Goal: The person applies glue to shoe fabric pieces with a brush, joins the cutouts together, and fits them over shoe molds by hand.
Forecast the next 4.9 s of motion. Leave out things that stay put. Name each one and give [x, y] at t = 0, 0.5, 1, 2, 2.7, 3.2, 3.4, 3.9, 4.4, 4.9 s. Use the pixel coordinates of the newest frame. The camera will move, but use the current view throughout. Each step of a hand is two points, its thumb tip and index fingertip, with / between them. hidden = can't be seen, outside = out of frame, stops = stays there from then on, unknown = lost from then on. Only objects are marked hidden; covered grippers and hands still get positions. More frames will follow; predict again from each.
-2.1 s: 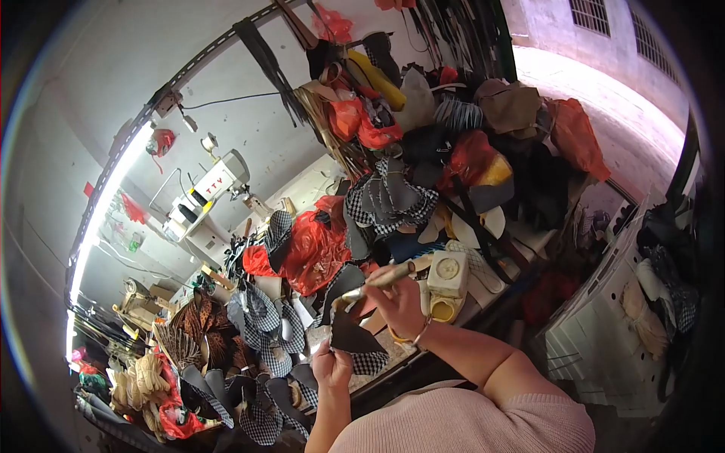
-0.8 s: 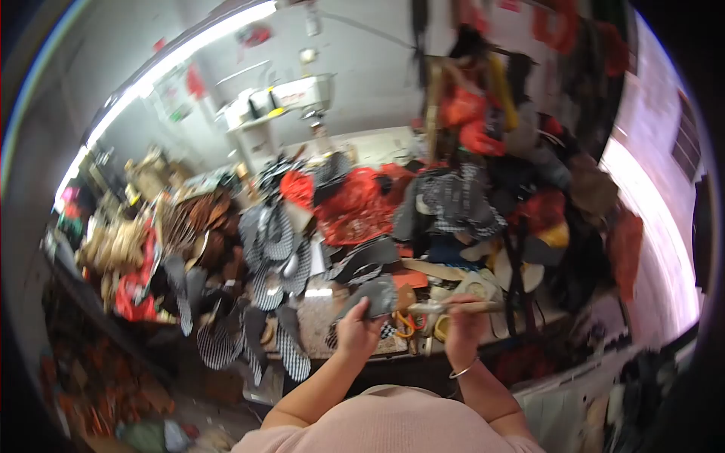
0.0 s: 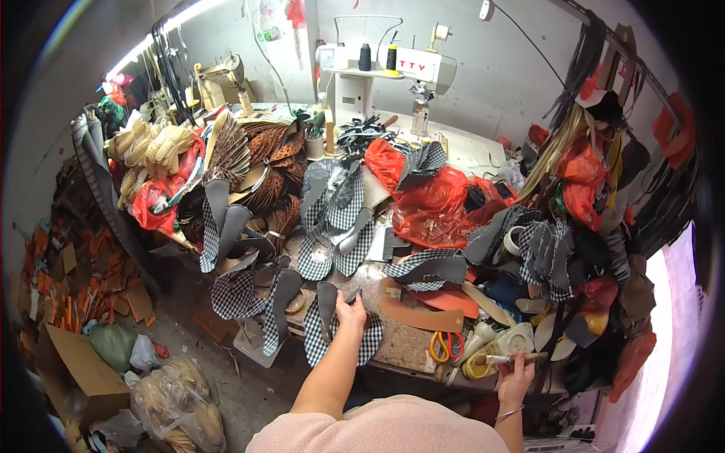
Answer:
wooden-handled glue brush: [512, 359] [499, 354] [507, 379] [489, 386] [551, 373] [552, 359] [553, 374] [526, 391] [528, 392] [547, 385]
houndstooth shoe upper with grey lining: [428, 268] [428, 268] [436, 269] [447, 300] [471, 332] [465, 339] [466, 337] [463, 331] [465, 330] [462, 337]
left hand: [340, 292]/[345, 288] [375, 310]/[375, 306] [439, 255]/[436, 245] [442, 305]/[475, 299] [496, 350]/[501, 335] [485, 356]/[493, 342] [486, 354]/[493, 340] [483, 345]/[489, 333] [481, 338]/[485, 328] [467, 332]/[475, 330]
right hand: [524, 353]/[522, 351] [507, 348]/[506, 348] [517, 376]/[517, 376] [484, 385]/[492, 383] [546, 372]/[553, 367] [539, 360]/[549, 358] [541, 370]/[551, 369] [515, 388]/[527, 387] [515, 395]/[528, 390] [536, 384]/[548, 382]

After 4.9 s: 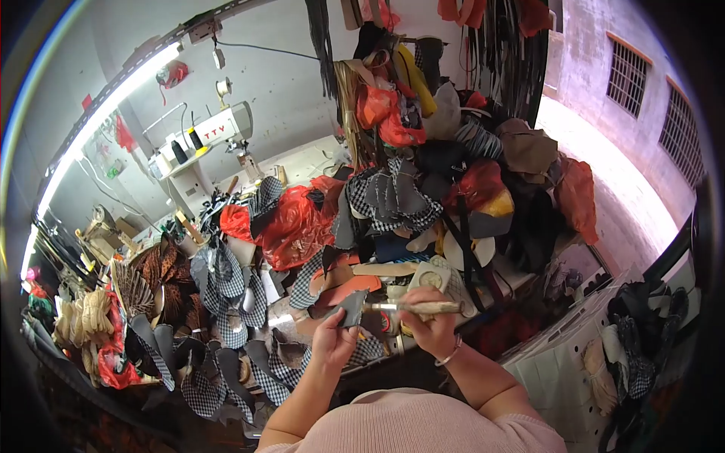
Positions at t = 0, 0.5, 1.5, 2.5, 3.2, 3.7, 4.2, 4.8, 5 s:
wooden-handled glue brush: [412, 307] [406, 280] [399, 317] [450, 319] [434, 313] [407, 306] [457, 334] [458, 334] [437, 322]
houndstooth shoe upper with grey lining: [275, 367] [275, 367] [275, 367] [275, 367] [273, 365] [277, 349] [361, 280] [375, 291] [375, 291]
houndstooth shoe upper with grey lining: [349, 314] [360, 323] [341, 325] [345, 321] [337, 281] stops
houndstooth shoe upper with grey lining: [310, 279] [310, 279] [310, 279] [310, 279] [310, 279] [310, 279] [310, 279] [311, 273] [310, 256]
left hand: [335, 309]/[343, 303] [335, 317]/[350, 308] [323, 323]/[331, 311] [333, 313]/[339, 309] [284, 350]/[269, 347] [273, 357]/[270, 356] [364, 274]/[359, 271] [324, 258]/[318, 260] [309, 258]/[306, 258]
right hand: [398, 315]/[409, 305] [392, 289]/[400, 284] [381, 324]/[392, 316] [446, 317]/[450, 315] [433, 310]/[437, 307] [403, 304]/[407, 301] [460, 330]/[465, 327] [459, 330]/[463, 329] [433, 323]/[439, 320]

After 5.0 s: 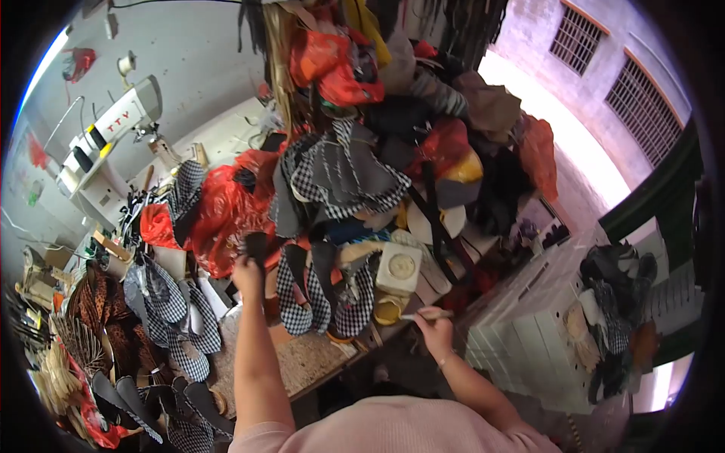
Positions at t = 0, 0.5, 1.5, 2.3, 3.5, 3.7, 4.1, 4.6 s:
wooden-handled glue brush: [421, 316] [412, 326] [393, 328] [409, 401] [409, 382] [406, 348] [411, 398] [399, 419]
houndstooth shoe upper with grey lining: [252, 255] [258, 319] [301, 357] [302, 349] [326, 372] [331, 386] [322, 382] [302, 374]
left hand: [251, 259]/[248, 258] [218, 318]/[235, 302] [308, 355]/[302, 338] [297, 349]/[295, 335] [291, 376]/[303, 357] [295, 389]/[308, 372] [287, 394]/[301, 385] [275, 382]/[290, 371]
right hand: [416, 317]/[423, 313] [407, 328]/[411, 323] [378, 341]/[387, 333] [394, 406]/[401, 397] [395, 395]/[398, 389] [388, 365]/[391, 358] [389, 402]/[407, 398] [386, 434]/[393, 425]

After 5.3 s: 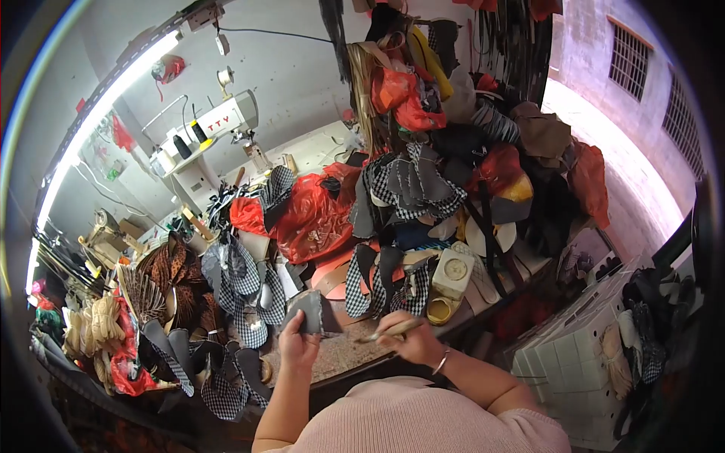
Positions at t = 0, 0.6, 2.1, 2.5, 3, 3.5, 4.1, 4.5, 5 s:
wooden-handled glue brush: [389, 332] [445, 334] [465, 307] [472, 321] [465, 321] [465, 314] [462, 306] [454, 311] [479, 307]
houndstooth shoe upper with grey lining: [309, 314] [336, 278] [328, 279] stops
stack of houndstooth shoe uppers: [275, 194] [275, 194] [296, 365] [313, 362] [308, 357] [302, 361] [297, 363] stops
houndstooth shoe upper with grey lining: hidden hidden hidden hidden hidden hidden [245, 360] [298, 357] [326, 352]
left hand: [298, 311]/[306, 302] [310, 241]/[323, 245] [304, 346]/[289, 344] [305, 346]/[309, 347] [306, 345]/[297, 342] [304, 340]/[290, 338] [246, 359]/[246, 353] [265, 367]/[272, 350] [327, 354]/[327, 342]
right hand: [383, 339]/[388, 331] [446, 331]/[452, 330] [461, 309]/[466, 304] [471, 320]/[476, 314] [461, 322]/[466, 317] [457, 319]/[463, 314] [460, 308]/[465, 303] [449, 314]/[455, 307] [479, 303]/[481, 301]

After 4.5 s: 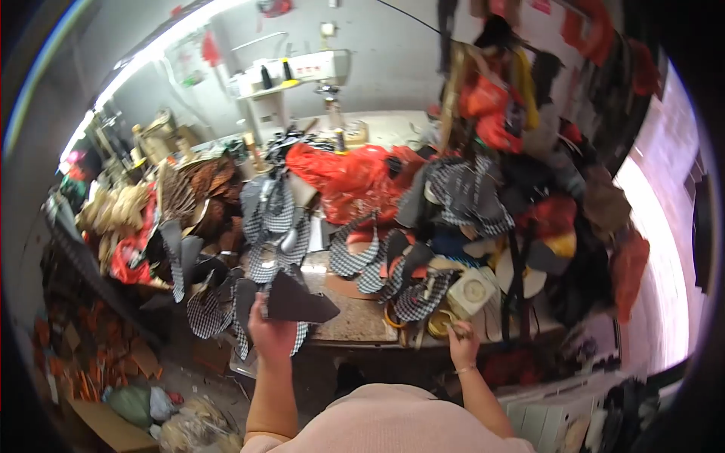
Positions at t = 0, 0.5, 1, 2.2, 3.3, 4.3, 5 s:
wooden-handled glue brush: [455, 328] [479, 336] [461, 306] [374, 260] [397, 267] [426, 304] [427, 314]
houndstooth shoe upper with grey lining: [294, 301] [333, 310] [251, 338] [243, 277] [314, 298] [359, 301] [352, 302]
left hand: [259, 296]/[273, 284] [322, 312]/[327, 301] [259, 326]/[260, 317] [252, 260]/[251, 251] [329, 302]/[327, 287] [342, 296]/[354, 290] [331, 304]/[350, 297]
right hand: [450, 329]/[458, 325] [482, 332]/[483, 331] [460, 304]/[463, 305] [377, 251]/[378, 251] [384, 269]/[392, 262] [407, 312]/[421, 300] [408, 315]/[429, 302]

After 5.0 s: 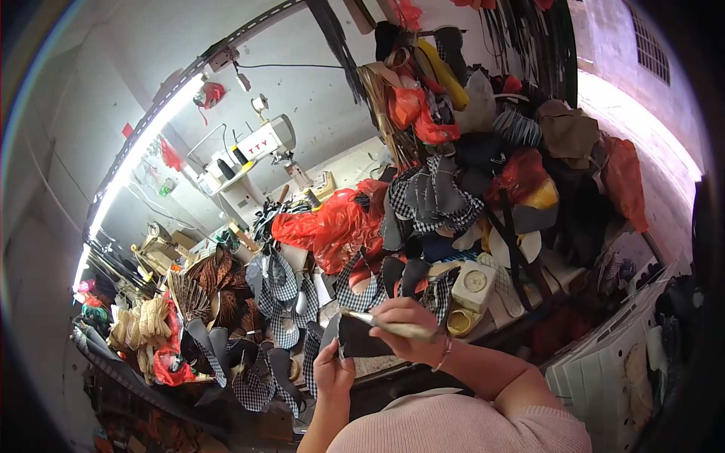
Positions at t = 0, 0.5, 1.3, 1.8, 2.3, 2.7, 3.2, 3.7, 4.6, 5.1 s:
wooden-handled glue brush: [391, 326] [395, 317] [437, 312] [455, 330] [449, 312] [462, 315] [469, 327] [468, 316] [427, 306] [448, 309]
houndstooth shoe upper with grey lining: [353, 336] [357, 335] [317, 291] [320, 242] [337, 241] stops
houndstooth shoe upper with grey lining: hidden hidden hidden hidden hidden hidden hidden [276, 358] [351, 332] [356, 337]
left hand: [330, 344]/[341, 333] [334, 341]/[343, 334] [297, 291]/[303, 285] [304, 257]/[310, 255] [318, 338]/[323, 348] [319, 338]/[328, 340] [318, 334]/[326, 345] [243, 373]/[272, 333] [335, 336]/[342, 325] [349, 339]/[355, 329]
right hand: [377, 332]/[386, 317] [379, 327]/[387, 317] [432, 315]/[437, 310] [449, 329]/[454, 327] [445, 315]/[450, 311] [456, 319]/[461, 314] [463, 331]/[468, 325] [482, 304]/[480, 304] [430, 302]/[430, 297] [451, 304]/[449, 299]

